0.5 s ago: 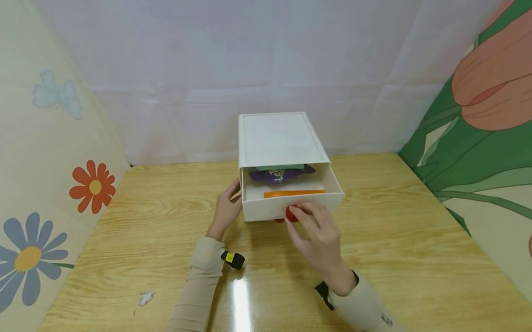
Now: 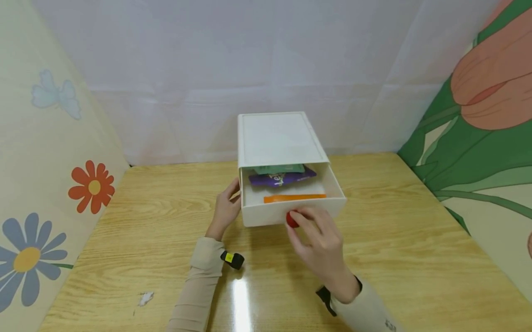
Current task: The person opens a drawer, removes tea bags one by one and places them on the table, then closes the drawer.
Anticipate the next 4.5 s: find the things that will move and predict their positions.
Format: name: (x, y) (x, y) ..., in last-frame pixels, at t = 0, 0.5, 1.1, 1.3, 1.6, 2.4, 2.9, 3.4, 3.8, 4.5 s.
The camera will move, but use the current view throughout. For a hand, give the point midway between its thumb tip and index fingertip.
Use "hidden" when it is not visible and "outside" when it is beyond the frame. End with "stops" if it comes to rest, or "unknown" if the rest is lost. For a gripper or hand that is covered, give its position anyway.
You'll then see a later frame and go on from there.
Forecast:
white drawer with red knob: (293, 211) (293, 216) (294, 222) (294, 224) (295, 228) (296, 232) stops
purple tea packet: (282, 178) (282, 178) (282, 178) (282, 178) (282, 178) (282, 178) (282, 178) (282, 178) (282, 178) (275, 192)
right hand: (301, 217) (302, 223) (302, 231) (303, 234) (303, 238) (302, 245) (326, 234) (330, 208) (319, 211) (312, 216)

